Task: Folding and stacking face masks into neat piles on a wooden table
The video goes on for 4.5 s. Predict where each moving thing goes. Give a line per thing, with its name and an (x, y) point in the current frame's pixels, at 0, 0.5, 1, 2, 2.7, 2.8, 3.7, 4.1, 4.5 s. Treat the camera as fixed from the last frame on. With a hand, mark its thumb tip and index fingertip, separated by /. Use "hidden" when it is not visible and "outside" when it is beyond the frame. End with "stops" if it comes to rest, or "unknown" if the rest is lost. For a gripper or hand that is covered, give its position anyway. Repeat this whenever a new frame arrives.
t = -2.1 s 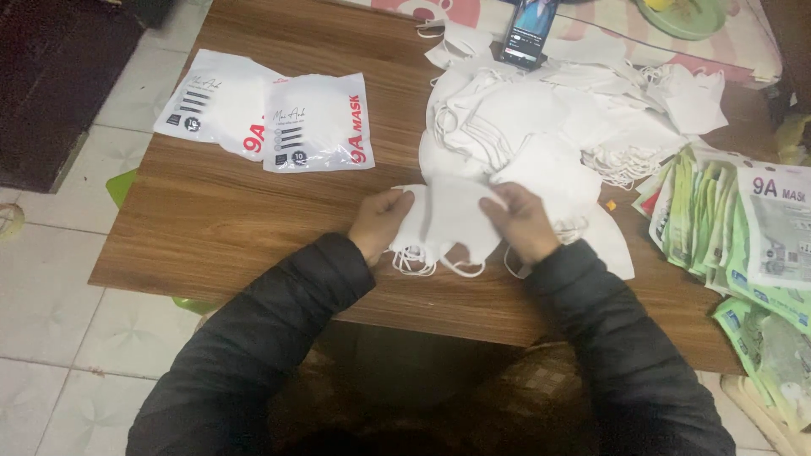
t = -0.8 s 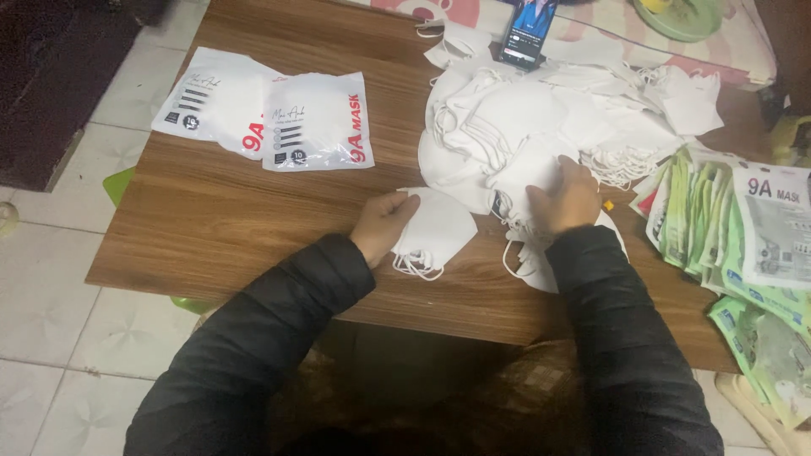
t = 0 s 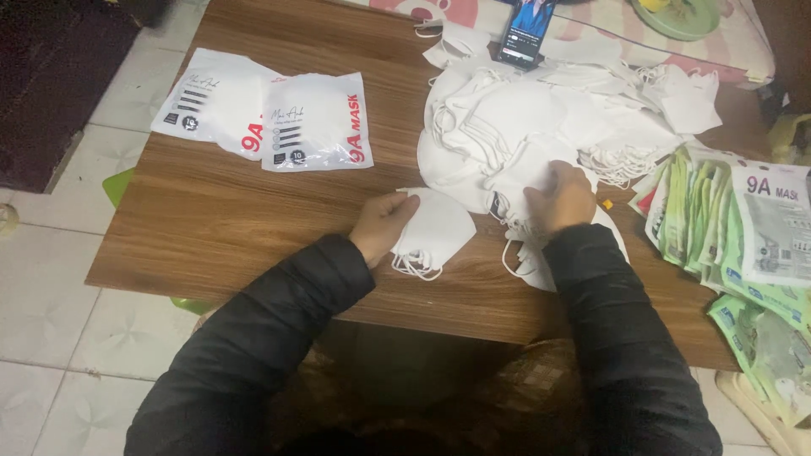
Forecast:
stack of white face masks: (432, 227) (431, 228) (424, 225) (433, 243) (435, 235) stops
white face mask: (530, 171) (530, 170) (518, 174) (442, 237) (440, 231) (438, 231) hidden hidden hidden
white face mask: hidden hidden hidden (545, 180) (510, 192) (506, 191) (446, 235) (439, 229) (440, 231)
white face mask: hidden hidden hidden hidden hidden hidden (552, 176) (552, 176) (532, 181)
right hand: (531, 190)/(554, 166) (537, 192)/(547, 177) (540, 166)/(544, 163) (442, 225)/(443, 223) (523, 191)/(536, 173) (525, 182)/(530, 175) (457, 214)/(457, 212) (490, 194)/(488, 190) (532, 189)/(556, 161)

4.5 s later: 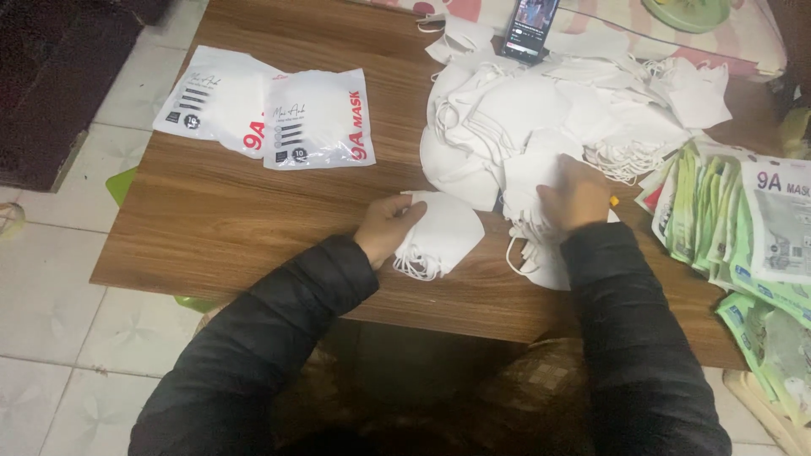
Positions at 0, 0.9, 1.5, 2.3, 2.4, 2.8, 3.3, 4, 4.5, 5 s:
stack of white face masks: (437, 232) (419, 229) (437, 233) (440, 230) (440, 230) (437, 230) (417, 234) (438, 232) (440, 232) (444, 236)
white face mask: (535, 177) (470, 218) (443, 227) (445, 226) (445, 226) (442, 227) hidden hidden hidden hidden
white face mask: hidden (557, 170) (557, 170) (557, 170) (553, 169) (545, 174) (459, 218) (443, 225) (443, 227) (450, 230)
left hand: (430, 202)/(432, 205) (422, 197)/(424, 199) (429, 202)/(430, 200) (430, 202)/(429, 201) (430, 202)/(429, 202) (427, 202)/(428, 202) (420, 197)/(419, 197) (431, 197)/(429, 199) (430, 201)/(428, 201) (427, 207)/(425, 178)
right hand: (535, 185)/(559, 156) (493, 196)/(495, 193) (461, 210)/(464, 208) (553, 192)/(588, 149) (556, 189)/(590, 149) (580, 158)/(587, 154) (483, 199)/(486, 196) (469, 208)/(472, 205) (514, 179)/(515, 176) (556, 192)/(588, 158)

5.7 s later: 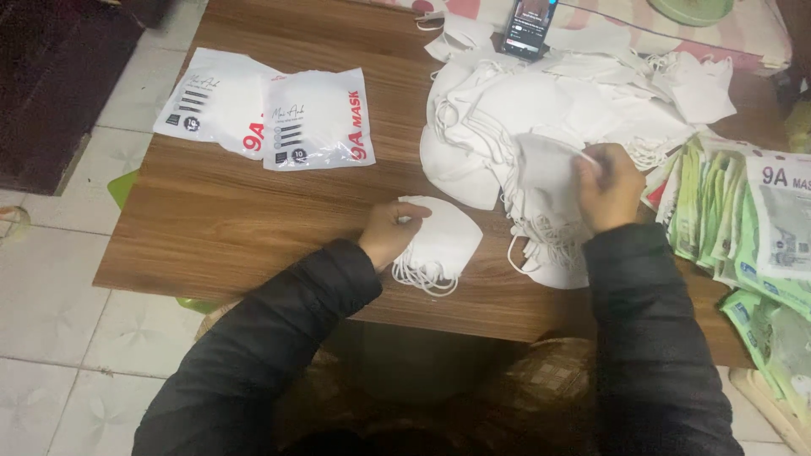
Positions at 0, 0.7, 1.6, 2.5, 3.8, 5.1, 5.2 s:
stack of white face masks: (438, 237) (441, 237) (435, 225) (422, 239) (438, 228) (444, 235) (443, 235)
white face mask: (549, 175) (448, 230) (439, 218) hidden hidden hidden hidden
white face mask: hidden (551, 168) (551, 168) (471, 215) (443, 220) hidden hidden
white face mask: hidden hidden hidden (551, 162) (551, 162) (453, 230) (451, 230)
left hand: (421, 217)/(430, 211) (437, 207)/(440, 211) (419, 196)/(424, 194) (423, 195)/(430, 197) (424, 195)/(431, 194) (434, 203)/(439, 200) (434, 204)/(438, 200)
right hand: (577, 161)/(584, 157) (463, 210)/(468, 199) (559, 188)/(578, 160) (498, 192)/(498, 182) (549, 190)/(565, 162) (460, 213)/(461, 208) (460, 213)/(461, 209)

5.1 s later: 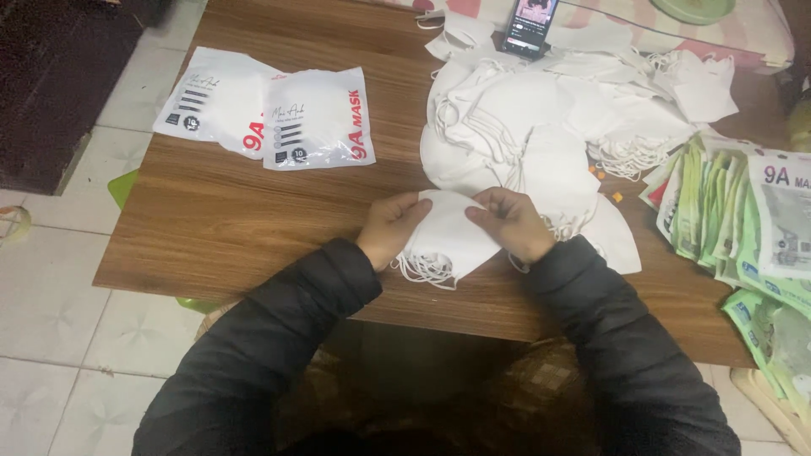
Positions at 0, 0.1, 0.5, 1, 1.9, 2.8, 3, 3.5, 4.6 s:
white face mask: (558, 170) (558, 170) (558, 170) (558, 170) (540, 189) (452, 225) (449, 225) (444, 220) hidden
white face mask: hidden hidden hidden hidden hidden (553, 168) (553, 168) (553, 168) (461, 226)
right hand: (460, 213)/(460, 209) (459, 214)/(460, 209) (539, 173)/(547, 158) (550, 190)/(569, 157) (565, 175)/(566, 166) (462, 211)/(467, 208) (452, 211)/(457, 209) (547, 185)/(562, 161) (468, 208)/(471, 201)

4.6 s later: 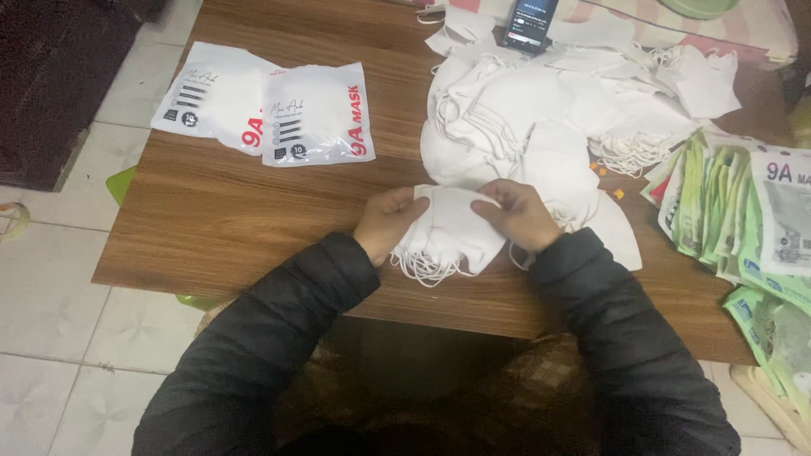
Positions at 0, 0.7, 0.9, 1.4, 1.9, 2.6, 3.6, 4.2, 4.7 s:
white face mask: (461, 225) (446, 225) (451, 221) (453, 220) (444, 217) hidden hidden hidden hidden
white face mask: (559, 165) (559, 165) (559, 165) (554, 160) (534, 164) (461, 228) (460, 222) (457, 223) (442, 224)
white face mask: hidden hidden hidden hidden hidden (555, 162) (555, 162) (548, 167) (506, 192)
right hand: (469, 207)/(471, 200) (467, 200)/(468, 193) (532, 178)/(535, 161) (545, 192)/(569, 164) (562, 154)/(569, 148) (469, 210)/(471, 203) (545, 190)/(567, 160) (555, 181)/(570, 167) (526, 171)/(533, 161)

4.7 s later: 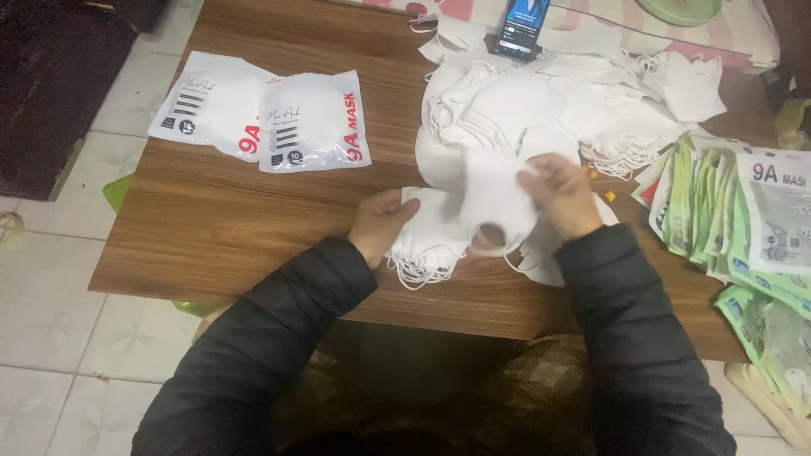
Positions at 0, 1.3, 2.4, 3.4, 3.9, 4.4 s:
white face mask: (497, 194) (446, 221) (441, 229) (448, 230) hidden hidden
white face mask: hidden (540, 153) (543, 162) (508, 206) (455, 218) (434, 218)
left hand: (423, 201)/(422, 195) (415, 202)/(405, 172) (416, 211)/(426, 209) (412, 218)/(421, 210) (427, 203)/(425, 209) (403, 200)/(405, 195)
right hand: (517, 173)/(523, 164) (540, 173)/(549, 155) (541, 187)/(573, 159) (520, 198)/(523, 183) (482, 198)/(480, 196) (539, 172)/(549, 158)

